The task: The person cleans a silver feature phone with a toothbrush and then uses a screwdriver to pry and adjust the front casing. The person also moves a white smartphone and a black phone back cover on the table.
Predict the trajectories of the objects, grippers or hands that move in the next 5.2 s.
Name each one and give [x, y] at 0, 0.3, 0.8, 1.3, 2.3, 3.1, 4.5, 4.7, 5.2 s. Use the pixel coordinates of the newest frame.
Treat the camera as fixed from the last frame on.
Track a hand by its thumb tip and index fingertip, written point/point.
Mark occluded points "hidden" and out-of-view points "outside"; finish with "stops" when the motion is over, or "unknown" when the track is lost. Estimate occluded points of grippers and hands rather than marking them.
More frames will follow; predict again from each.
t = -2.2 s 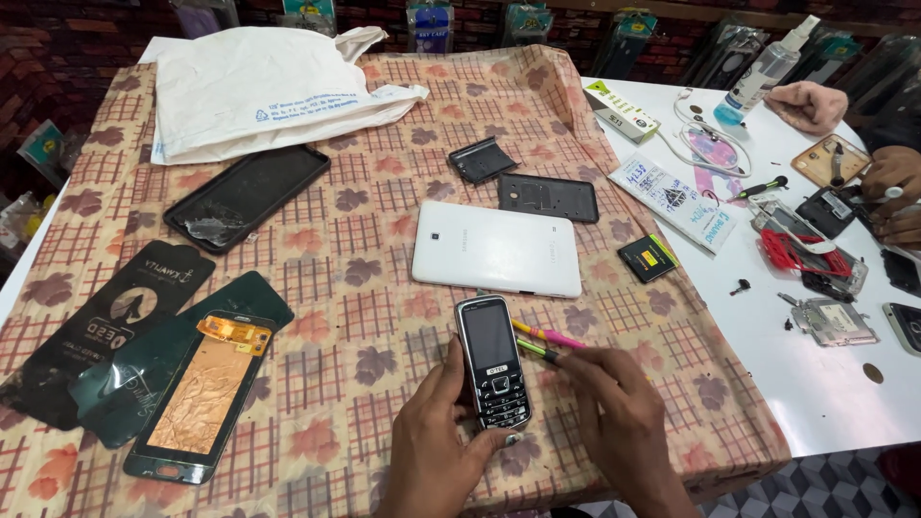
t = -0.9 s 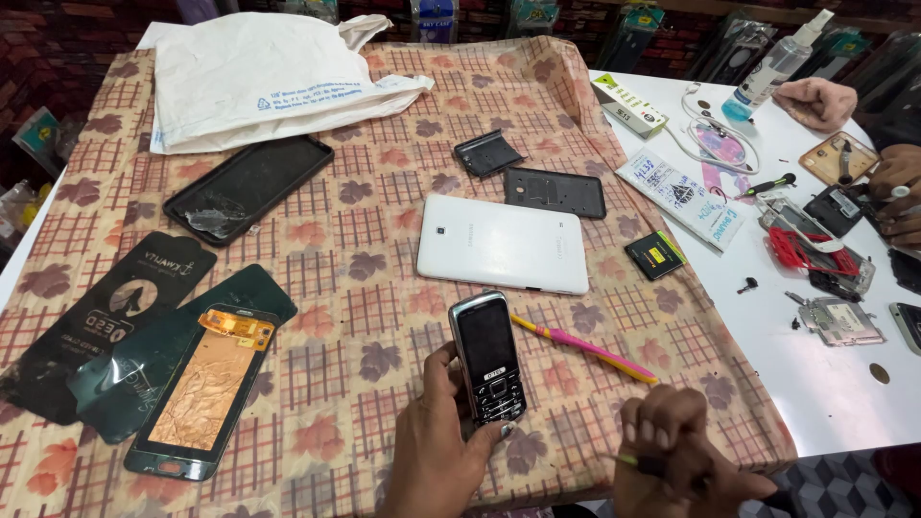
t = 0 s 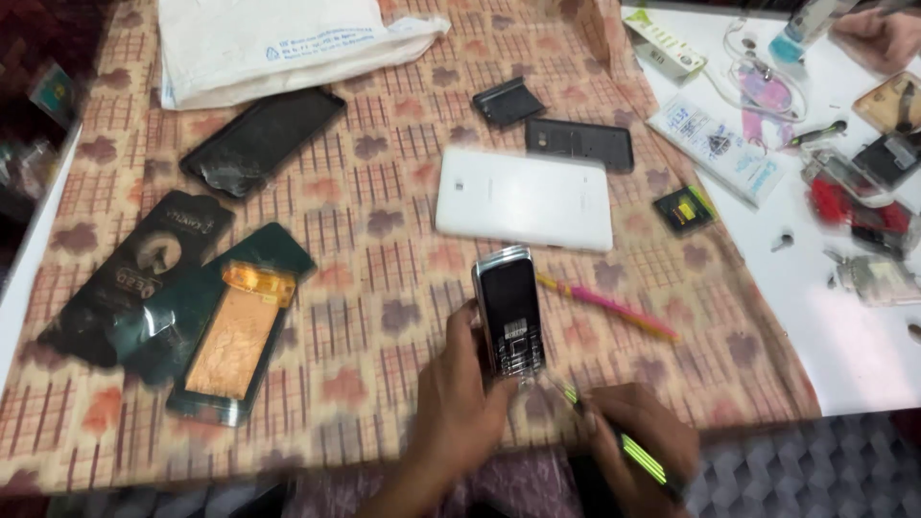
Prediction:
green and black screwdriver: [622, 440] [609, 431] [604, 440] [614, 439] [576, 454] [576, 434] stops
left hand: [514, 361]/[477, 289] [513, 367]/[475, 299] [518, 381]/[487, 315] [514, 376]/[485, 312] [509, 365]/[480, 312] [510, 366]/[478, 314] [505, 367]/[480, 313] stops
right hand: [586, 393]/[585, 383] [581, 397]/[584, 386] [573, 408]/[575, 396] [571, 410]/[575, 393] [544, 410]/[549, 406] [538, 394]/[548, 393] [539, 390]/[546, 383] [538, 396]/[547, 384] [531, 395]/[537, 381]

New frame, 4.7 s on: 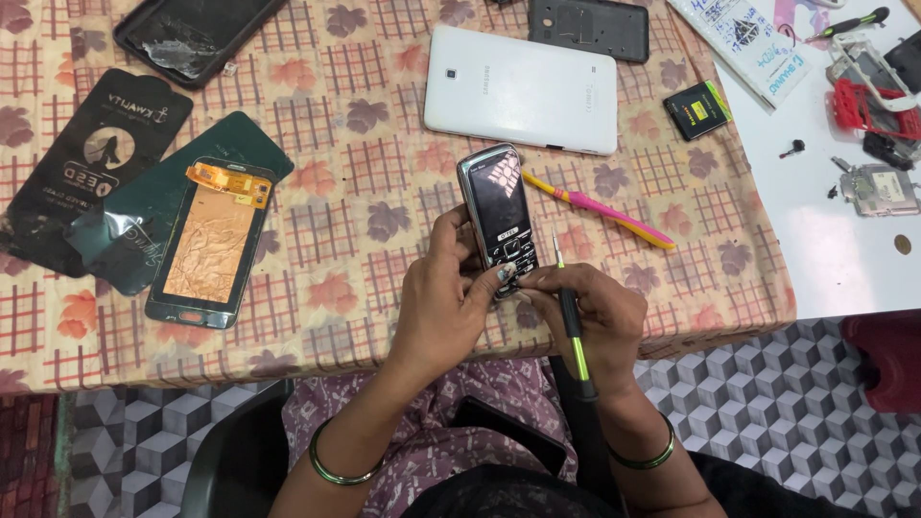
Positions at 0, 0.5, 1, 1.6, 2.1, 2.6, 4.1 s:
green and black screwdriver: [573, 322] [568, 327] [555, 324] [567, 311] [609, 351] [585, 349] [592, 331]
left hand: [500, 263]/[475, 206] [496, 268]/[479, 202] [500, 271]/[482, 203] [501, 280]/[472, 199] [503, 279]/[462, 197] [504, 278]/[463, 190] [504, 277]/[467, 191]
right hand: [531, 291]/[542, 279] [524, 290]/[532, 276] [515, 289]/[525, 266] [530, 280]/[540, 261] [570, 315]/[584, 302] [547, 325]/[546, 306] [559, 301]/[559, 292]

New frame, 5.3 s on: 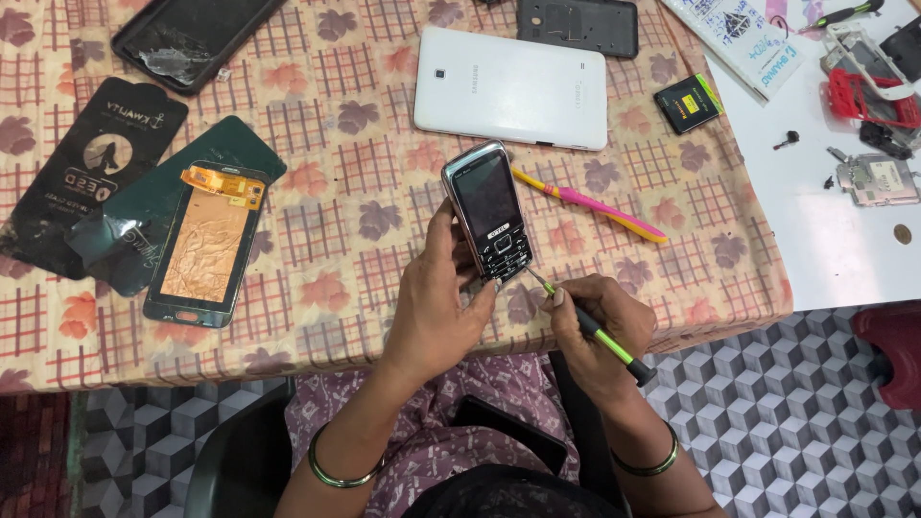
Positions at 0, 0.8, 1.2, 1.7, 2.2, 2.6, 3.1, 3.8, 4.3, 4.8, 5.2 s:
right hand: [560, 289]/[562, 291] [550, 291]/[559, 293] [558, 285]/[565, 292] [547, 270]/[562, 284] [557, 285]/[565, 291] [570, 293]/[578, 289] [556, 295]/[565, 289] [549, 293]/[561, 286] [558, 287]/[567, 282] [567, 293]/[574, 290] [556, 293]/[565, 290]

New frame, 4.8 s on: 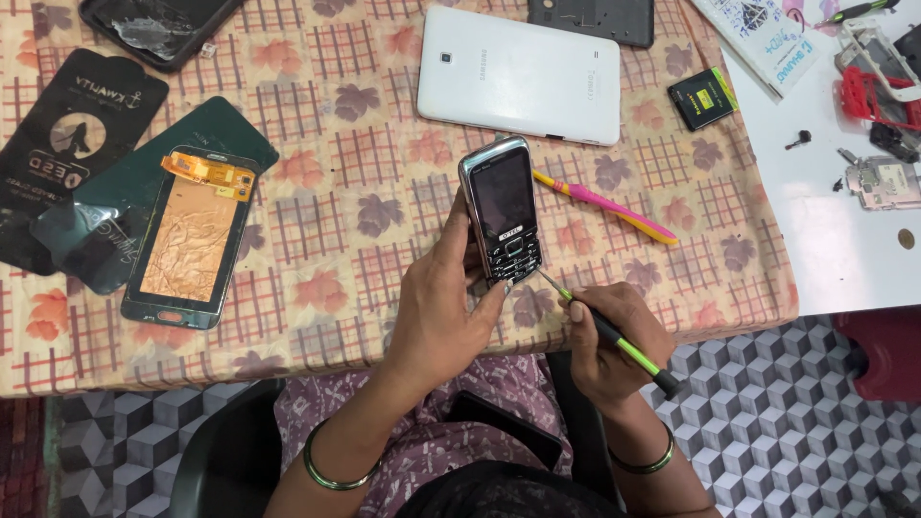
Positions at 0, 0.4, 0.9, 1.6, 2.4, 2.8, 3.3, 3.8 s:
green and black screwdriver: [610, 332] [604, 331] [600, 334] [591, 343] [598, 345] [565, 357] [546, 354] [511, 362]
left hand: [504, 279]/[468, 181] [504, 280]/[471, 187] [502, 279]/[468, 182] [502, 278]/[466, 181] [500, 278]/[467, 182] [501, 278]/[470, 185] [484, 275]/[466, 184] [491, 276]/[470, 181]
right hand: [578, 296]/[585, 293] [566, 296]/[576, 293] [557, 296]/[571, 291] [550, 309]/[562, 299] [553, 312]/[565, 301] [523, 354]/[534, 318] [501, 344]/[519, 317] [486, 338]/[497, 323]

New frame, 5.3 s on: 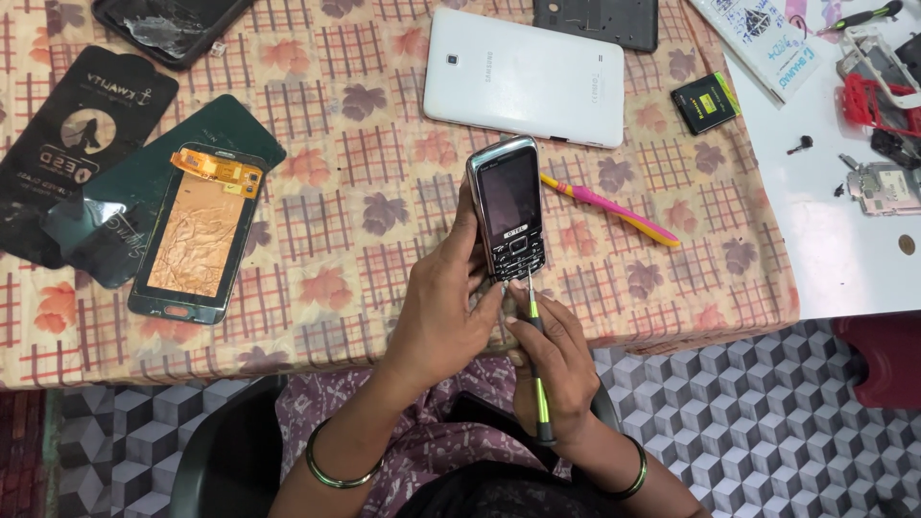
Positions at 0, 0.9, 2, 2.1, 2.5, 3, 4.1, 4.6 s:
silver and black feature phone: [507, 210] [511, 214] [513, 215] [514, 215] [514, 215] [513, 217] [506, 222] [511, 230]
green and black screwdriver: [538, 355] [640, 331] [622, 348] [621, 354] [626, 385] [618, 393] [600, 430] [610, 445]
left hand: [503, 280]/[465, 174] [502, 284]/[475, 176] [505, 286]/[472, 179] [505, 287]/[475, 180] [505, 283]/[475, 178] [502, 283]/[477, 180] [503, 284]/[472, 185] [503, 291]/[479, 194]
right hand: [519, 331]/[516, 315] [588, 305]/[591, 296] [577, 301]/[584, 289] [575, 301]/[583, 291] [579, 310]/[585, 300] [564, 309]/[573, 299] [561, 318]/[569, 309] [571, 317]/[572, 309]

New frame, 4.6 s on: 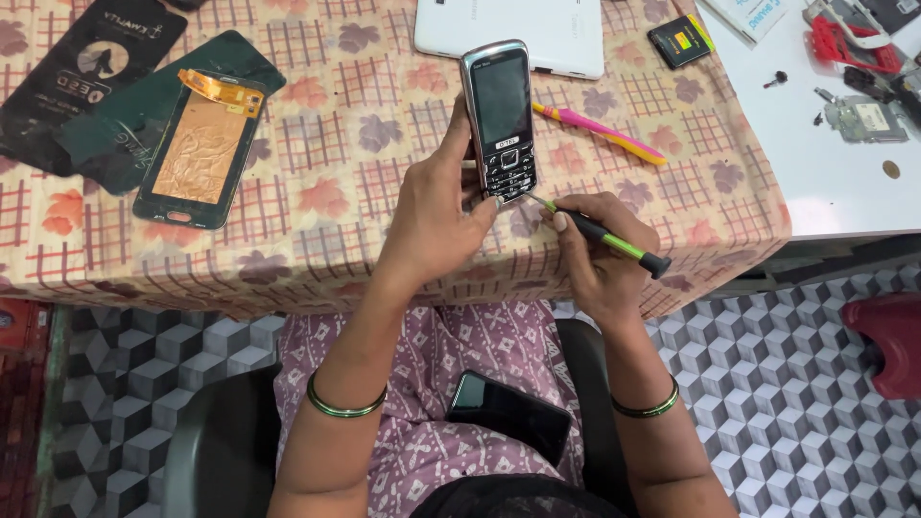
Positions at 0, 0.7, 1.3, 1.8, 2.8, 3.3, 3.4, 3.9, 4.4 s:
silver and black feature phone: [499, 124] [501, 124] [504, 116] [508, 107] [491, 108] stops
green and black screwdriver: [597, 233] [597, 233] [607, 221] [628, 233] [602, 133] stops
pink and yellow toothbrush: [596, 128] [596, 128] [596, 128] [596, 128] [582, 103] [699, 49] [737, 33] outside [912, 51]
left hand: [496, 195]/[467, 82] [496, 193]/[471, 82] [499, 188]/[477, 74] [506, 180]/[487, 69] [503, 177]/[472, 69] [505, 179]/[462, 72] stops
right hand: [563, 211]/[563, 203] [560, 213]/[560, 202] [561, 207]/[565, 197] [548, 213]/[559, 199] [610, 114]/[616, 90] [750, 69]/[752, 75] [807, 52]/[804, 59] outside [906, 62]/outside

